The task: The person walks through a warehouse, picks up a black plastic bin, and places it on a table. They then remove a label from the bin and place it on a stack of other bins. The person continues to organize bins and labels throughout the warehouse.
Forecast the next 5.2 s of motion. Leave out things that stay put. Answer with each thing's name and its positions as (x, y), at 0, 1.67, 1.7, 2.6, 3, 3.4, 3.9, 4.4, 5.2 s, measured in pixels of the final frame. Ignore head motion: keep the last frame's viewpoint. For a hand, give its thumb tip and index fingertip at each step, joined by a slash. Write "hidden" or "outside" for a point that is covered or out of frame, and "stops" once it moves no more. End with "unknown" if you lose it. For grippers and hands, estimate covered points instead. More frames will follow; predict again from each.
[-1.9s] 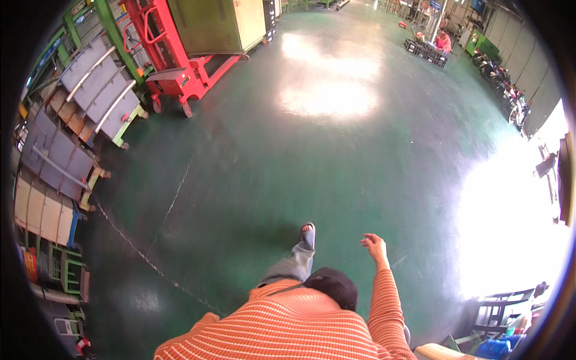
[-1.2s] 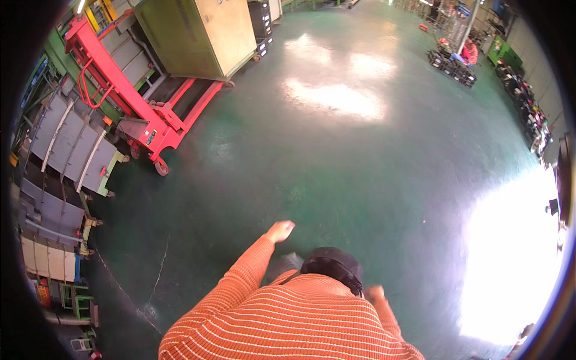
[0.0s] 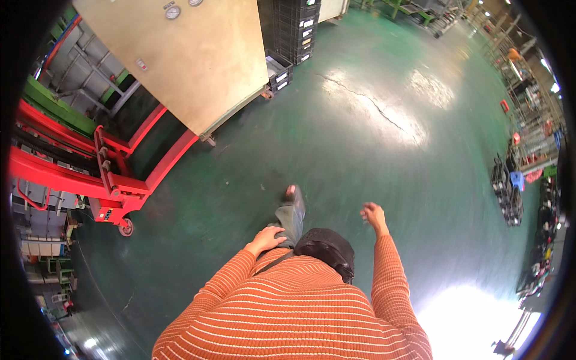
black plastic bin: (277, 70) (289, 57) stops
left hand: (285, 239)/(283, 230) (292, 56)/(286, 60) (292, 55)/(286, 59) (292, 54)/(284, 57) (292, 55)/(285, 59) (288, 52)/(282, 56) stops
right hand: (366, 208)/(364, 205) (296, 64)/(297, 63) (296, 64)/(297, 62) (296, 62)/(296, 62) (296, 62)/(296, 62) (295, 57)/(296, 57) (293, 56)/(293, 54) stops

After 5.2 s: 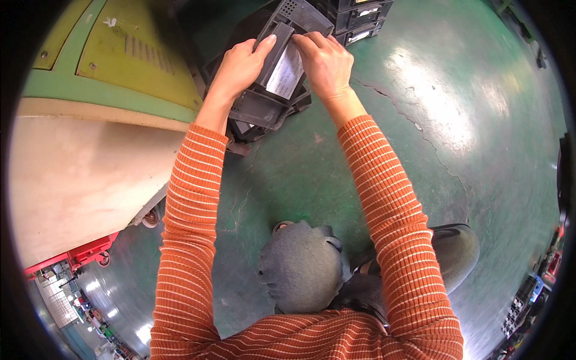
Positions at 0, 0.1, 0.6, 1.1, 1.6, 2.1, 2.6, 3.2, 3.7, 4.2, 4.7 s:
black plastic bin: (272, 61) (273, 62) (271, 62) (274, 58) (276, 62) (274, 63) (276, 67) (279, 72) (260, 67) stops
white paper label: (285, 71) (286, 70) (288, 70) (287, 63) (285, 71) (289, 67) (311, 75) (344, 67) (331, 86) (323, 83) (329, 87)
left hand: (272, 36)/(264, 53) (275, 37)/(265, 54) (275, 38)/(264, 54) (271, 31)/(258, 46) (275, 32)/(263, 47) (282, 32)/(268, 48) (288, 40)/(272, 51) (304, 74)/(285, 77) (318, 91)/(320, 92) (317, 85)/(314, 79) (319, 91)/(323, 87)
right hand: (301, 45)/(297, 37) (300, 45)/(299, 40) (309, 58)/(312, 41) (328, 92)/(331, 89) (282, 87)/(287, 61) (283, 84)/(287, 60) (315, 80)/(330, 59) (351, 75)/(366, 65) (341, 94)/(347, 78) (335, 93)/(334, 89) (332, 93)/(341, 89)

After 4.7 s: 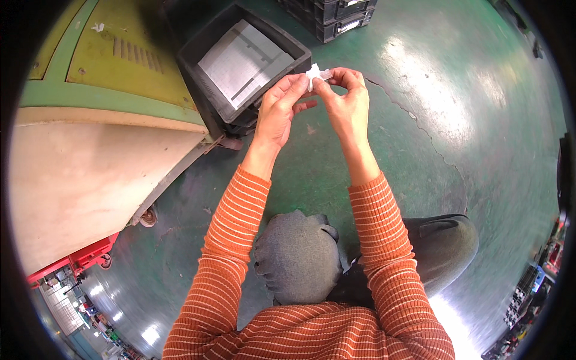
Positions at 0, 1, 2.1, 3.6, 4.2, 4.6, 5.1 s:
black plastic bin: (245, 60) (245, 60) (251, 50) (247, 67) (246, 62) (248, 68) (245, 67)
white paper label: (316, 76) (313, 89) (332, 107) hidden hidden (337, 84) (318, 104)
left hand: (305, 80)/(309, 77) (306, 94)/(308, 88) (234, 51)/(231, 50) (233, 75)/(233, 74) (228, 66)/(228, 65) (253, 102)/(243, 90) (286, 92)/(286, 88)
right hand: (318, 82)/(328, 78) (323, 92)/(323, 84) (334, 100)/(327, 103) (276, 43)/(275, 35) (289, 65)/(288, 59) (320, 83)/(321, 80) (313, 91)/(302, 91)

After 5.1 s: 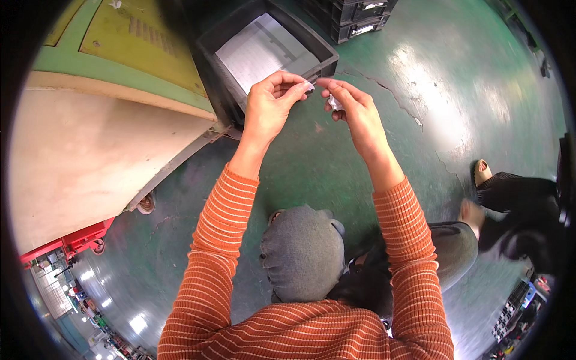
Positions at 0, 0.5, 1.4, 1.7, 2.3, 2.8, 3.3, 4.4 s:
black plastic bin: (266, 56) (266, 56) (348, 97) (361, 119) (416, 86) stops
black plastic bin: (239, 115) (239, 115) (239, 115) (239, 115) (239, 115) (285, 75) (311, 78) (325, 71)
white paper label: (334, 102) (323, 97) hidden hidden (400, 175) hidden hidden hidden
white paper label: hidden hidden hidden hidden hidden (307, 84) (307, 84) (323, 93)
left hand: (306, 85)/(305, 82) (319, 93)/(318, 88) (299, 174)/(318, 166) (306, 163)/(326, 158) (334, 153)/(354, 146) (286, 71)/(281, 66) (284, 54)/(277, 53) (288, 58)/(280, 59)
right hand: (333, 87)/(321, 86) (333, 91)/(327, 78) (410, 92)/(403, 76) (402, 114)/(397, 107) (403, 174)/(403, 165) (365, 189)/(361, 192) (332, 71)/(337, 63) (341, 102)/(346, 101)

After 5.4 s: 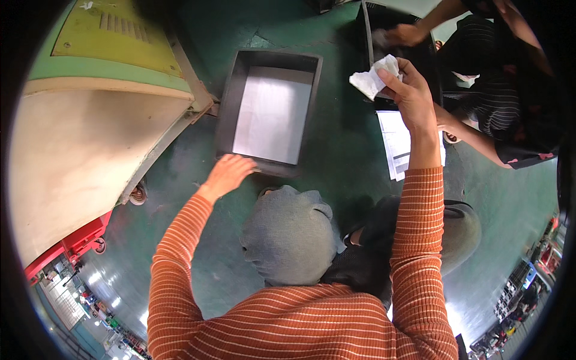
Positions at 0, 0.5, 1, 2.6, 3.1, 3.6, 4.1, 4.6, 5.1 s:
black plastic bin: (270, 112) (273, 116) (290, 88) (285, 93) (310, 85) (299, 77) (344, 61) (328, 35) (321, 27)
white paper label: (373, 77) (392, 118) (409, 91) (377, 37) (389, 88) (395, 104) (422, 82) hidden hidden
left hand: (250, 172)/(254, 164) (307, 58)/(296, 63) (263, 101)/(268, 76) (255, 96)/(267, 85) (317, 21)/(315, 21) (289, 120)/(286, 98) (321, 59)/(304, 58) (308, 21)/(302, 32) (307, 6)/(304, 21)
right hand: (381, 70)/(383, 62) (391, 117)/(388, 99) (417, 85)/(398, 73) (395, 33)/(383, 35) (397, 84)/(389, 81) (387, 88)/(382, 87) (424, 62)/(408, 66) (376, 52)/(369, 49) (353, 56)/(347, 44)

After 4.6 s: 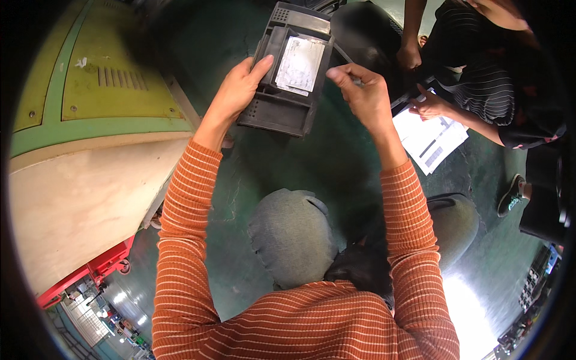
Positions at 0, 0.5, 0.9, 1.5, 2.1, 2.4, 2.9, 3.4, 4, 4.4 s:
black plastic bin: (288, 70) (281, 66) (273, 63) (275, 60) (268, 59) (283, 68) (275, 106) (288, 106) (280, 114) (280, 114)
left hand: (270, 59)/(271, 67) (266, 46)/(271, 56) (260, 40)/(266, 51) (269, 35)/(275, 44) (264, 34)/(273, 46) (295, 31)/(288, 41) (329, 102)/(312, 93) (318, 147)/(312, 138) (301, 57)/(306, 43) (324, 65)/(327, 51)
right hand: (336, 76)/(331, 72) (316, 84)/(307, 74) (309, 72)/(302, 66) (312, 38)/(311, 28) (309, 71)/(307, 63) (326, 55)/(321, 46) (361, 24)/(360, 33) (338, 48)/(344, 61) (304, 40)/(298, 44) (316, 35)/(306, 38)

